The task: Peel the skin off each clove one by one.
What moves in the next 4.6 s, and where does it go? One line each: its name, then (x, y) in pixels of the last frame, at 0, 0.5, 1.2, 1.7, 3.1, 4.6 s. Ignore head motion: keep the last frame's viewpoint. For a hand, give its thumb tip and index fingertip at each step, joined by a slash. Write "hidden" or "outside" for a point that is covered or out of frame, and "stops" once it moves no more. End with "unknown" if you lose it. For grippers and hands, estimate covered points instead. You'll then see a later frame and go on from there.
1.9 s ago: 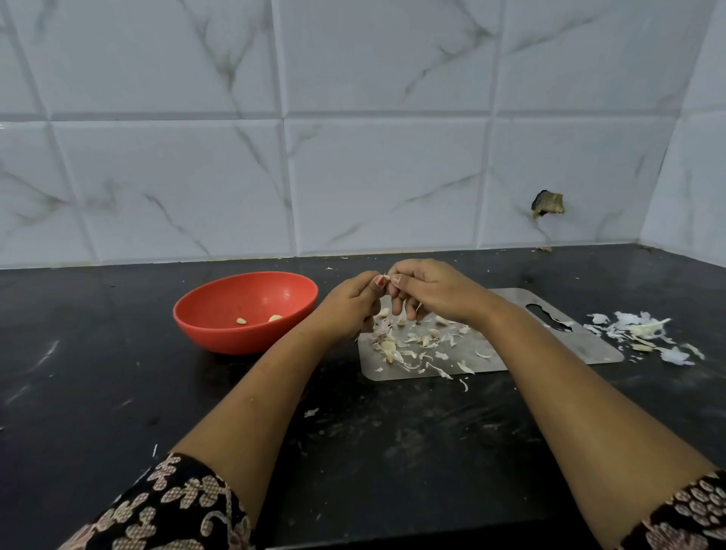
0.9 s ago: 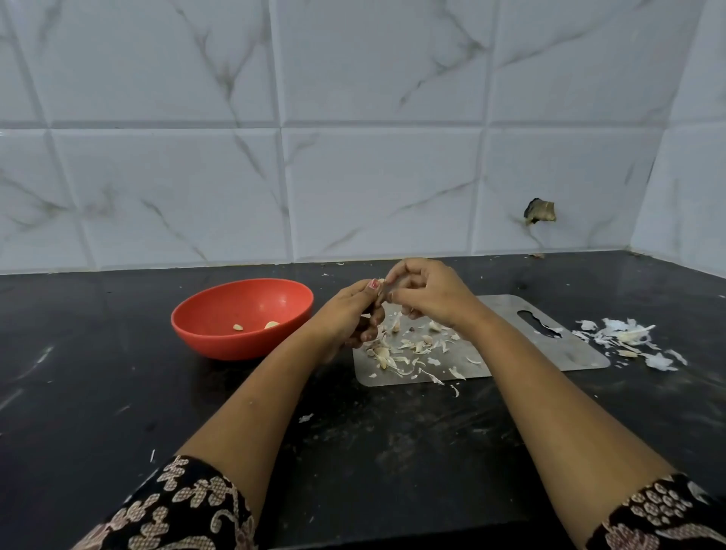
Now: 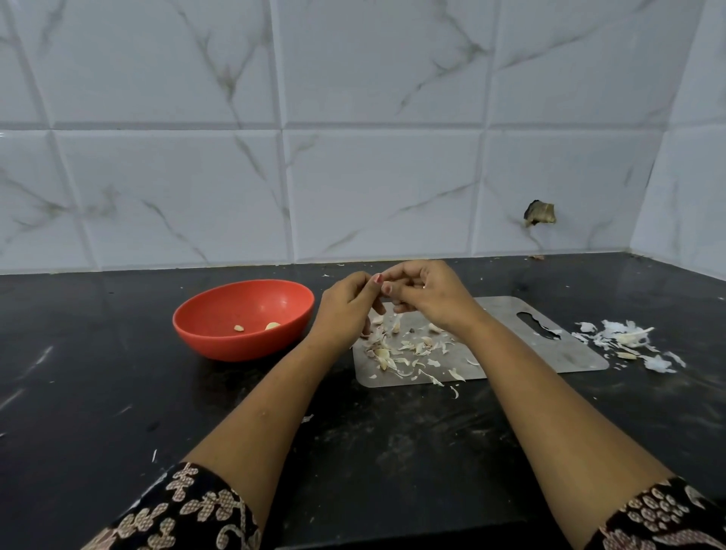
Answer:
left hand: (377, 273)/(381, 292) (373, 273)/(380, 299) (365, 279)/(373, 305) (366, 280)/(375, 301) (370, 278)/(381, 276) (374, 283)/(386, 282)
right hand: (381, 287)/(375, 280) (377, 284)/(377, 300) (377, 291)/(380, 313) (378, 290)/(380, 308) (390, 281)/(387, 290) (382, 290)/(381, 299)

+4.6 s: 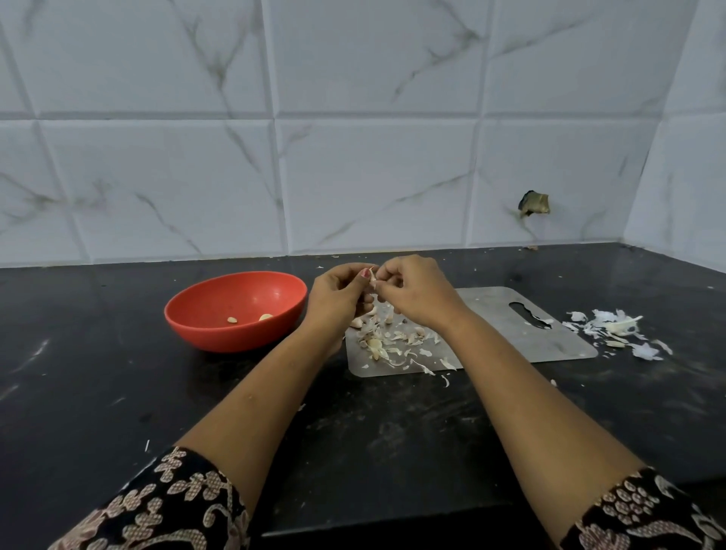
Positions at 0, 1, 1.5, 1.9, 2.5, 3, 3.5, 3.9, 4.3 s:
small garlic clove: (371, 276) (370, 276) (368, 278) (368, 277) (367, 272) (369, 279) (362, 267) (362, 256) (366, 260)
left hand: (367, 274)/(379, 273) (365, 276)/(374, 273) (364, 277)/(373, 273) (360, 277)/(366, 271) (360, 273)/(361, 265) (365, 282)/(368, 273) (363, 272)/(365, 266) (357, 258)/(360, 257) (362, 259)/(367, 262)
right hand: (374, 281)/(373, 290) (382, 279)/(376, 292) (388, 284)/(386, 307) (369, 278)/(367, 284) (376, 271)/(369, 275) (379, 278)/(373, 291) (380, 269)/(373, 279) (369, 289)/(365, 298) (371, 309)/(381, 308)

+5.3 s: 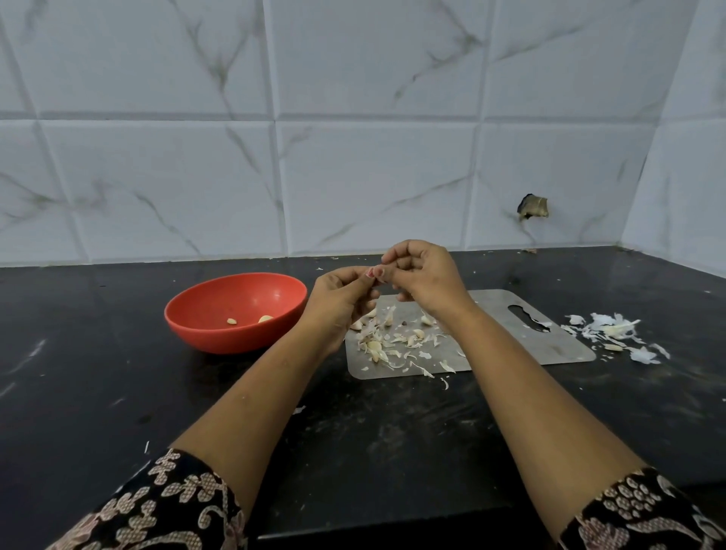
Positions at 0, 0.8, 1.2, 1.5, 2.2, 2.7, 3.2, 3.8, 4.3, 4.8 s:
left hand: (375, 274)/(383, 277) (378, 290)/(385, 280) (380, 281)/(384, 274) (377, 279)/(382, 268) (369, 280)/(379, 265) (369, 283)/(380, 264) (370, 281)/(385, 267) (370, 273)/(384, 264) (364, 275)/(385, 269) (363, 287)/(394, 288)
right hand: (373, 269)/(380, 266) (382, 273)/(382, 280) (381, 266)/(383, 278) (385, 264)/(384, 272) (391, 282)/(381, 283) (385, 274)/(376, 284) (386, 273)/(378, 288) (381, 270)/(376, 284) (378, 271)/(373, 277) (377, 276)/(379, 288)

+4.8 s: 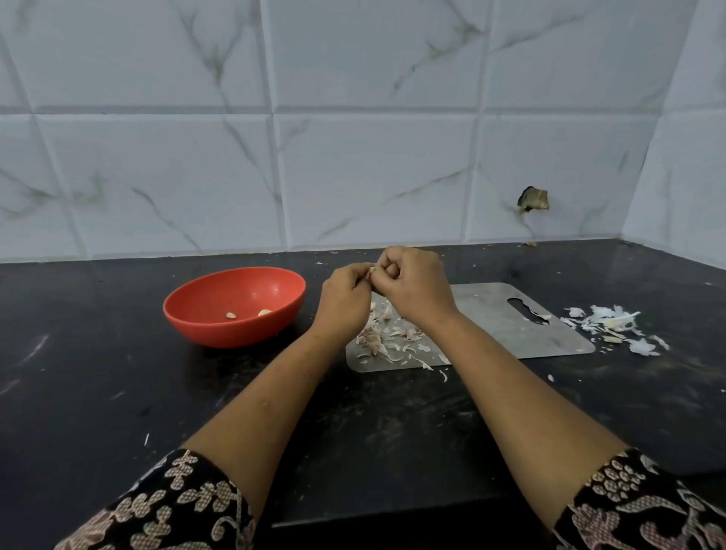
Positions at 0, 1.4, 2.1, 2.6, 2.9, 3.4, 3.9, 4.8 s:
left hand: (362, 281)/(393, 281) (358, 257)/(364, 256) (371, 263)/(370, 263) (363, 268)/(367, 256) (373, 275)/(374, 264) (371, 279)/(377, 265) (371, 276)/(380, 262) (364, 268)/(361, 249)
right hand: (376, 270)/(378, 282) (383, 250)/(370, 260) (383, 258)/(378, 267) (382, 262)/(374, 263) (373, 266)/(375, 269) (372, 270)/(377, 274) (374, 267)/(377, 272) (379, 257)/(384, 261)

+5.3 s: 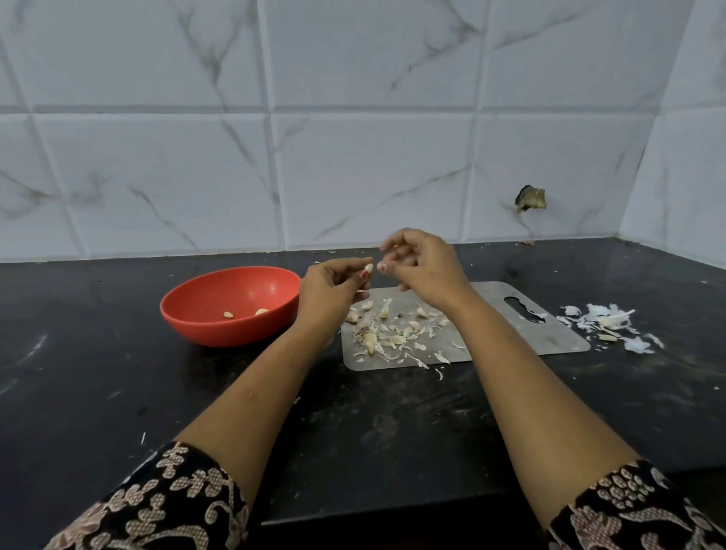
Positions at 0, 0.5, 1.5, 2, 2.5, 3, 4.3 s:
small garlic clove: (369, 268) (369, 265) (361, 261) (247, 293) (237, 318) stops
small garlic clove: (385, 311) (385, 311) (385, 311) (385, 313) (385, 315) (386, 317) (369, 284)
left hand: (365, 273)/(370, 262) (365, 268)/(368, 260) (357, 268)/(359, 264) (184, 257)/(184, 258) (189, 268)/(195, 268) (356, 288)/(364, 290) (365, 272)/(364, 298)
right hand: (380, 264)/(381, 253) (371, 269)/(372, 267) (363, 266)/(361, 257) (244, 298)/(252, 288) (278, 267)/(274, 270) (400, 311)/(389, 314) (373, 283)/(379, 300)

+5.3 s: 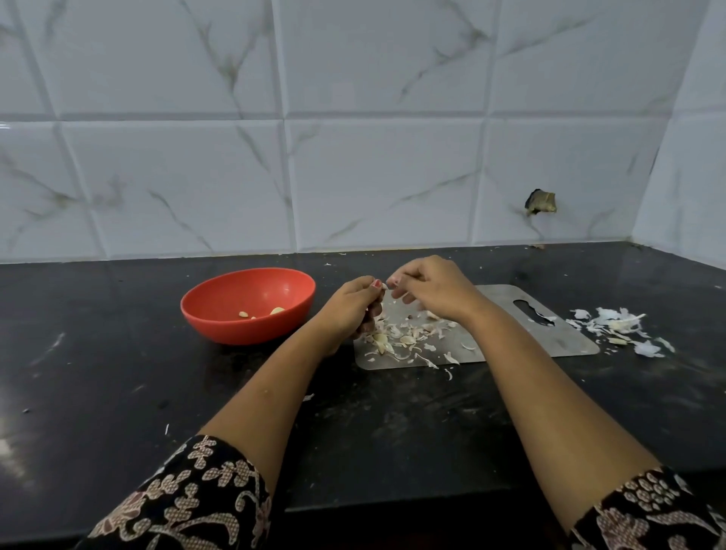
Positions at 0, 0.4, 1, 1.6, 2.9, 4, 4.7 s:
small garlic clove: (383, 285) (378, 286) (369, 281) (383, 271) (395, 281) (389, 276) (389, 274)
left hand: (377, 284)/(380, 299) (379, 279)/(381, 303) (363, 283)/(380, 275) (379, 285)/(386, 264) (396, 282)/(405, 288) (384, 279)/(385, 278) (388, 277)/(387, 277)
right hand: (395, 274)/(386, 284) (383, 288)/(376, 291) (380, 272)/(376, 279) (390, 266)/(384, 269) (394, 267)/(393, 272) (392, 275)/(391, 272) (397, 270)/(394, 275)

